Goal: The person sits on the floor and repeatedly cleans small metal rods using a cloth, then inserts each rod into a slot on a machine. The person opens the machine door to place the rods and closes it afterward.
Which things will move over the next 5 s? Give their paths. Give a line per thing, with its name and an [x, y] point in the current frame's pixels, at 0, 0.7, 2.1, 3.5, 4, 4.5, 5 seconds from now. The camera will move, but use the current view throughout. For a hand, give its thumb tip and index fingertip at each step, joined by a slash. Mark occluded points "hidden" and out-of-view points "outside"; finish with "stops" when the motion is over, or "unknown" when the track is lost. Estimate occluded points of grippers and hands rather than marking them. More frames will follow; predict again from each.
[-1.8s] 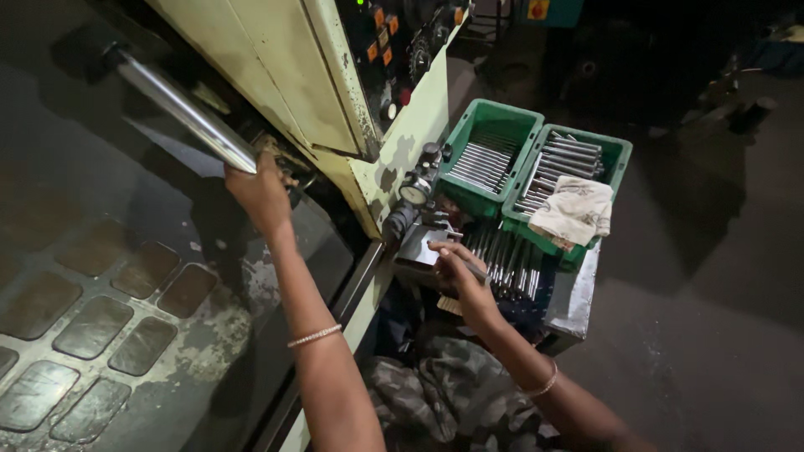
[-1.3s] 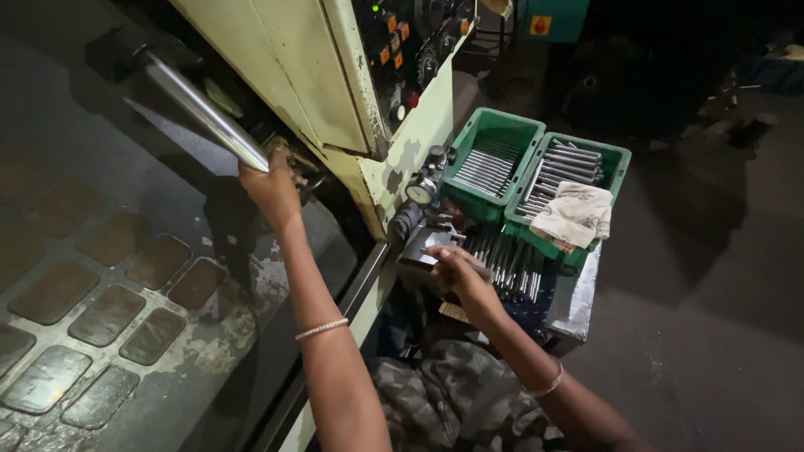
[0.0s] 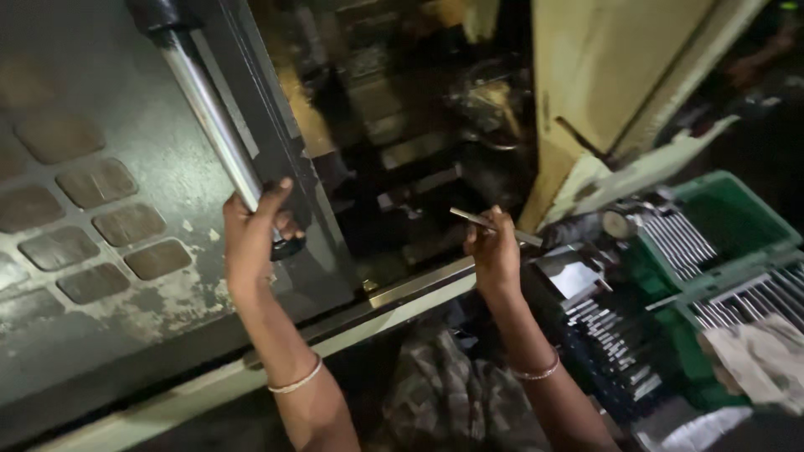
grey sliding machine door with steel handle: [119, 176] outside outside outside outside outside outside
small steel rod: [495, 227] [264, 153] [212, 106] [217, 105] [227, 108] [221, 110] [201, 122]
small steel rod: hidden [238, 138] [238, 138] [266, 126] [272, 123] [268, 124] [252, 148]
left hand: [286, 184]/[277, 194] [19, 146]/outside [39, 110]/[17, 126] [79, 103]/[56, 116] [89, 101]/[64, 116] [82, 111]/[57, 127] [41, 124]/[22, 139]
right hand: [500, 208]/[487, 220] [249, 112]/[243, 131] [193, 86]/[195, 106] [218, 92]/[223, 87] [230, 96]/[232, 93] [222, 99]/[226, 95] [198, 98]/[204, 109]

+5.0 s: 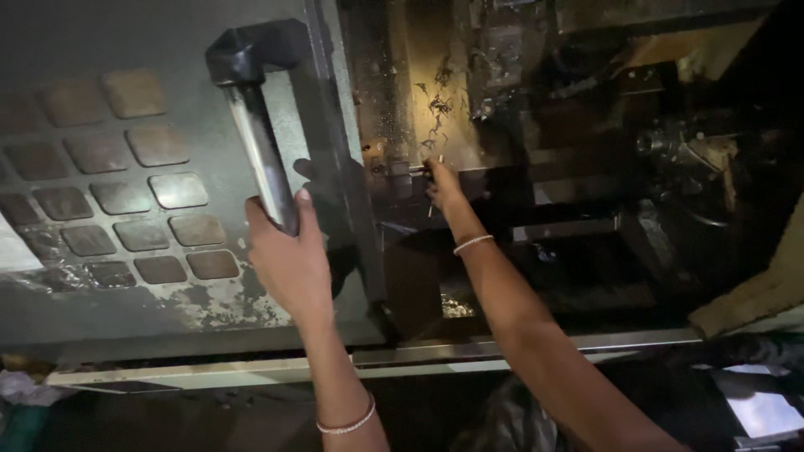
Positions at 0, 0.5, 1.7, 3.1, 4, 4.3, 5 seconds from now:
grey sliding machine door with steel handle: [170, 157] [162, 162] [362, 212] [589, 212] [554, 213] stops
small steel rod: [435, 188] [431, 207] outside outside outside outside outside
left hand: [301, 191]/[274, 199] [287, 203]/[258, 208] outside outside outside outside outside
right hand: [420, 142]/[421, 154] [418, 162]/[422, 171] outside outside outside outside outside

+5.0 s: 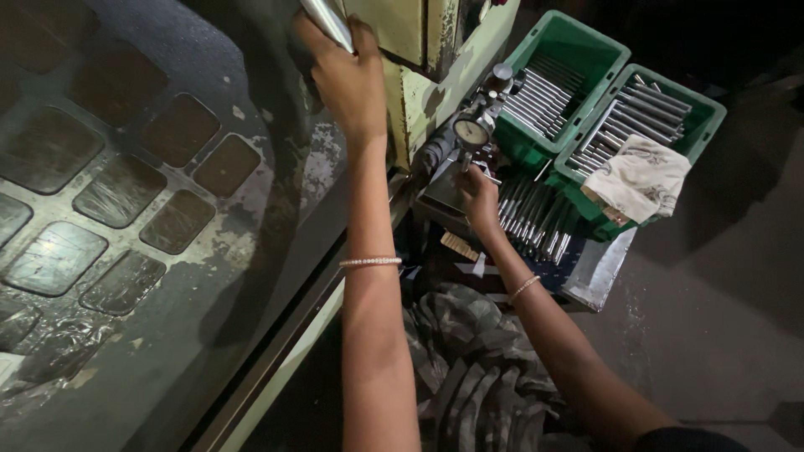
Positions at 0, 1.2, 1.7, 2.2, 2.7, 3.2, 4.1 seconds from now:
small steel rod: [482, 175] [497, 168] [472, 240] [447, 314] [464, 312] [485, 274] [457, 319]
flat metal snap gauge: hidden hidden [523, 152] [441, 298] [439, 326] [445, 296] [438, 303]
left hand: [355, 26]/[314, 8] [387, 39]/[333, 18] [436, 91]/[370, 65] [421, 287]/[437, 281] [410, 308]/[417, 295] [426, 291]/[434, 280] [421, 296]/[419, 281]
right hand: [457, 186]/[456, 168] [486, 161]/[494, 152] [513, 174]/[513, 160] [456, 315]/[460, 300] [469, 326]/[469, 317] [508, 277]/[485, 280] [479, 331]/[472, 315]

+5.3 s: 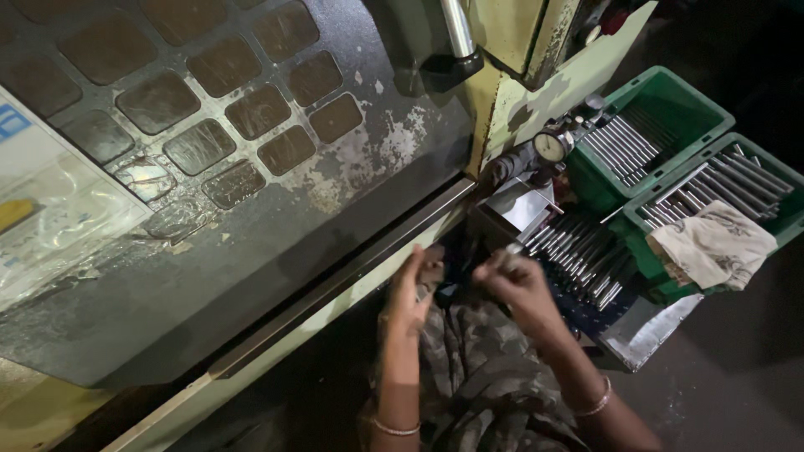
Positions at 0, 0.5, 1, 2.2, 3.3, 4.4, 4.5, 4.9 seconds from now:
small steel rod: [505, 257] [470, 262] [486, 246] [455, 284] [486, 276] [447, 285] [445, 296] [445, 277]
flat metal snap gauge: [430, 271] [442, 265] [453, 268] [440, 283] [428, 286] [430, 277] [419, 287] [422, 269]
left hand: [414, 252]/[429, 255] [417, 255]/[435, 241] [419, 264]/[430, 267] [425, 290]/[449, 262] [419, 266]/[428, 272] [438, 251]/[442, 271] [444, 260]/[444, 279] [425, 235]/[433, 249]
right hand: [483, 272]/[491, 285] [454, 275]/[447, 274] [469, 257]/[465, 260] [468, 300]/[466, 288] [466, 288]/[467, 282] [454, 301]/[461, 303] [456, 307]/[464, 320] [456, 290]/[457, 286]

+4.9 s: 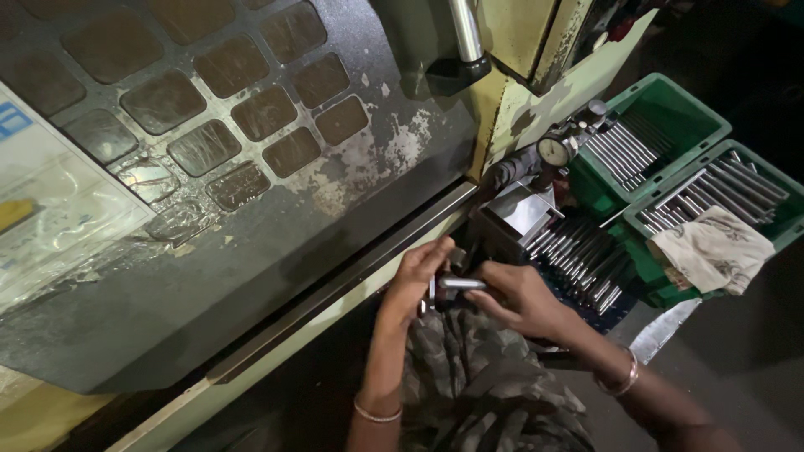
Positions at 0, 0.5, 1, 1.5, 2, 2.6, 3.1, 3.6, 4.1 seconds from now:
small steel rod: [466, 284] [450, 270] [463, 285] [496, 258] [452, 276] [475, 298] [476, 288] [472, 315] [465, 296]
flat metal snap gauge: [442, 276] [447, 279] [447, 293] [439, 272] [450, 281] [469, 294] [470, 283] [461, 318] [435, 313]
left hand: [446, 241]/[453, 256] [443, 246]/[452, 258] [456, 253]/[462, 279] [432, 243]/[441, 261] [439, 253]/[446, 259] [471, 269]/[473, 290] [472, 257]/[472, 277] [471, 287]/[474, 302] [445, 291]/[456, 300]
right hand: [478, 298]/[478, 293] [462, 283]/[466, 267] [471, 296]/[471, 285] [487, 274]/[496, 274] [465, 289]/[466, 272] [487, 314]/[486, 285] [479, 314]/[473, 286] [470, 333]/[471, 327] [456, 300]/[466, 298]

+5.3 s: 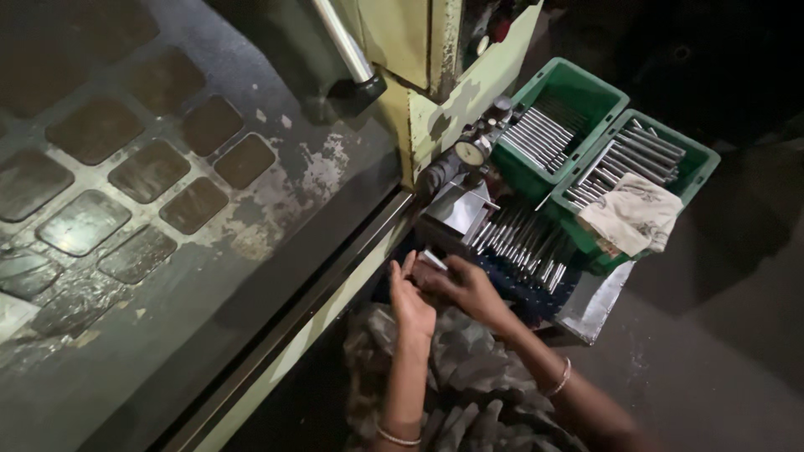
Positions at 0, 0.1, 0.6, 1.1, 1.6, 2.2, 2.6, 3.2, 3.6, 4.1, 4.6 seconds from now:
small steel rod: [437, 262] [440, 272] [472, 221] [497, 180] [492, 196] [490, 193] [487, 184] hidden hidden hidden [530, 130]
flat metal snap gauge: [425, 279] [429, 278] [486, 176] hidden hidden hidden hidden hidden hidden hidden hidden
left hand: [388, 262]/[413, 247] [394, 262]/[414, 249] [402, 267]/[414, 257] [408, 257]/[416, 254] [417, 251]/[417, 255] [416, 260]/[403, 248] [419, 260]/[417, 256] [446, 235]/[426, 216] [465, 227]/[463, 208] [449, 228]/[446, 206] [486, 243]/[490, 235]
right hand: [433, 278]/[442, 273] [435, 287]/[444, 276] [484, 178]/[494, 170] [496, 188]/[503, 185] [463, 206]/[468, 201] [466, 208]/[464, 194] [466, 195]/[468, 178] [449, 232]/[447, 215] [444, 240]/[438, 220] [467, 217]/[464, 207] [521, 121]/[526, 133]

